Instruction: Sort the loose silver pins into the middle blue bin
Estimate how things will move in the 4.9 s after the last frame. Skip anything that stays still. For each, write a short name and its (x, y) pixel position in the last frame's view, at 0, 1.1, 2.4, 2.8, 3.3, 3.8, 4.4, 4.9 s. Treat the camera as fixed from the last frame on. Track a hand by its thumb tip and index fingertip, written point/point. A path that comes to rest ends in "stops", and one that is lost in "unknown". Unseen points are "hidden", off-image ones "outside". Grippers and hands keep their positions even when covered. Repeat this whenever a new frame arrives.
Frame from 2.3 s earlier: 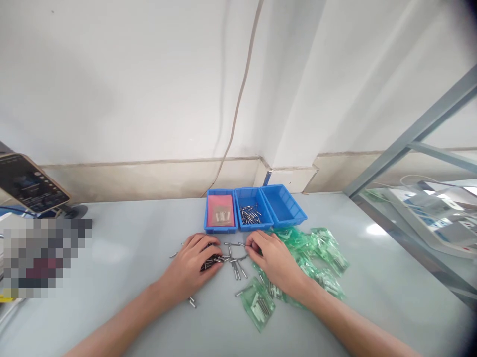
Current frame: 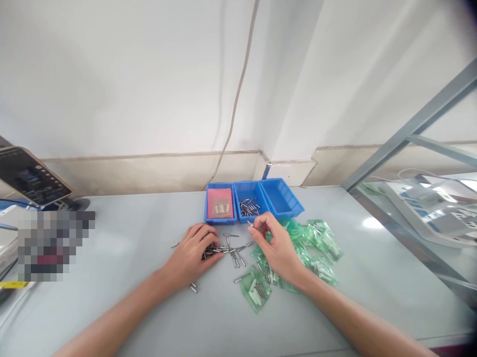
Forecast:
left hand: (221, 251)/(218, 249) (220, 250)/(226, 246) (219, 251)/(222, 250) (219, 252)/(222, 253) (220, 253)/(225, 256) (219, 254)/(232, 255) (221, 254)/(233, 249) (221, 252)/(227, 246)

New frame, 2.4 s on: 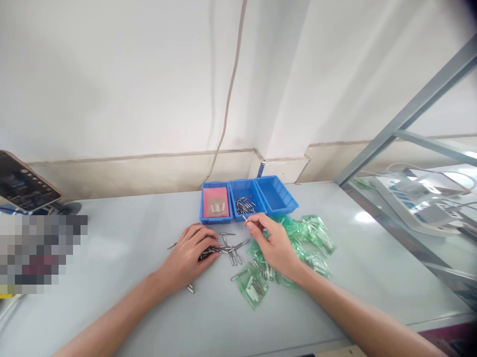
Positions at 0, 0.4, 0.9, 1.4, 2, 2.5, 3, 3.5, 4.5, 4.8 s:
left hand: (216, 250)/(219, 248) (216, 251)/(219, 252) (217, 252)/(222, 254) (216, 252)/(229, 253) (217, 253)/(229, 247) (217, 251)/(224, 244) (217, 251)/(222, 247) stops
right hand: (250, 223)/(248, 228) (250, 223)/(247, 228) (249, 223)/(247, 228) (249, 223)/(246, 228) (250, 223)/(246, 226) (247, 226)/(245, 226) (246, 226)/(244, 228) (249, 220)/(243, 226) (246, 223)/(249, 234) (254, 213)/(249, 216)

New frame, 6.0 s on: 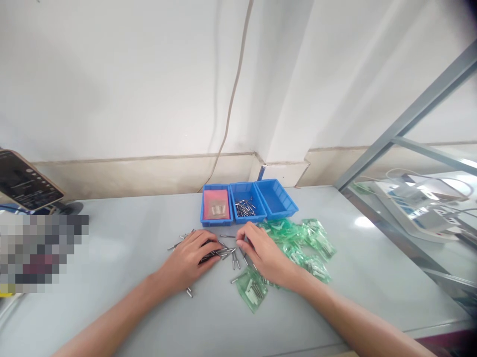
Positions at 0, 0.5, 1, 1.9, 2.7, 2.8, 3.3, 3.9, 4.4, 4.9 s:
silver pin: (240, 241) (245, 224) (239, 232) (239, 236) (242, 223) (242, 222) (243, 221) (241, 221) (245, 220) (243, 223)
right hand: (242, 239)/(240, 245) (250, 223)/(243, 223) (243, 233)/(243, 236) (246, 235)/(245, 238) (245, 225)/(243, 232) (246, 224)/(243, 230) (246, 223)/(243, 231) (244, 225)/(241, 230) (247, 224)/(250, 227) (245, 227)/(250, 229)

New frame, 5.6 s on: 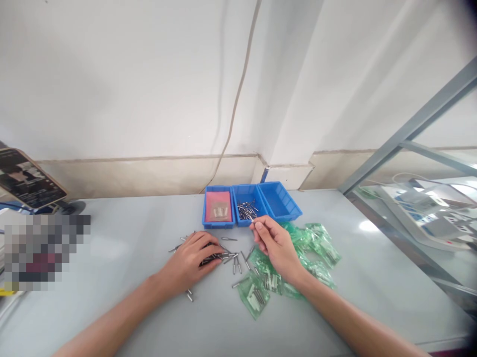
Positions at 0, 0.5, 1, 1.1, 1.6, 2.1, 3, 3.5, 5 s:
silver pin: (253, 222) (242, 231) (256, 215) hidden hidden hidden hidden hidden hidden
right hand: (256, 221)/(251, 229) (247, 236)/(251, 239) (259, 216)/(257, 226) (263, 214)/(254, 215) (257, 235)/(258, 240) (260, 238)/(251, 238) (244, 258)/(244, 250) (246, 255)/(251, 255) (254, 253)/(256, 256)

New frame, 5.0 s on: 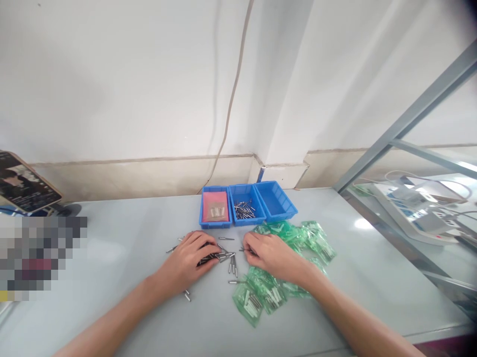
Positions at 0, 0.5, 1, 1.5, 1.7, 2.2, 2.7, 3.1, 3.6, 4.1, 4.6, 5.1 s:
right hand: (251, 251)/(252, 255) (248, 246)/(249, 248) (246, 252)/(247, 254) (248, 259)/(250, 260) (249, 257)/(250, 260) (245, 257)/(250, 259) (240, 252)/(246, 256) (242, 248)/(247, 255) (241, 248)/(244, 255) (243, 247)/(239, 253) (241, 248)/(241, 255) (239, 248)/(243, 256)

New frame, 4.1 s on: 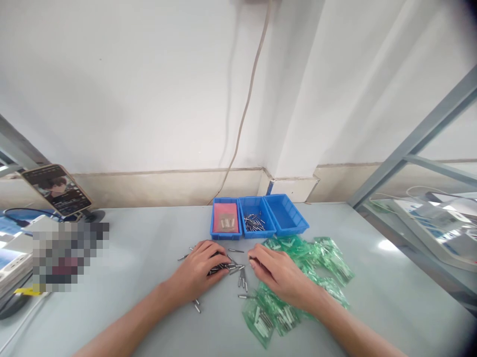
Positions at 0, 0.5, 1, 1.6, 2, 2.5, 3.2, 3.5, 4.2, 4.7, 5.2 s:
silver pin: (250, 258) (249, 261) (247, 260) (247, 253) (252, 253) (262, 231) (261, 237) (261, 233) (261, 233) stops
right hand: (252, 260)/(249, 266) (251, 260)/(250, 268) (249, 261)/(252, 269) (252, 255)/(252, 257) (256, 241)/(263, 266) (264, 231)/(260, 237) (260, 238)/(265, 242) (262, 235)/(262, 240) (261, 236)/(261, 241) (263, 233)/(260, 239) (262, 234)/(257, 240)

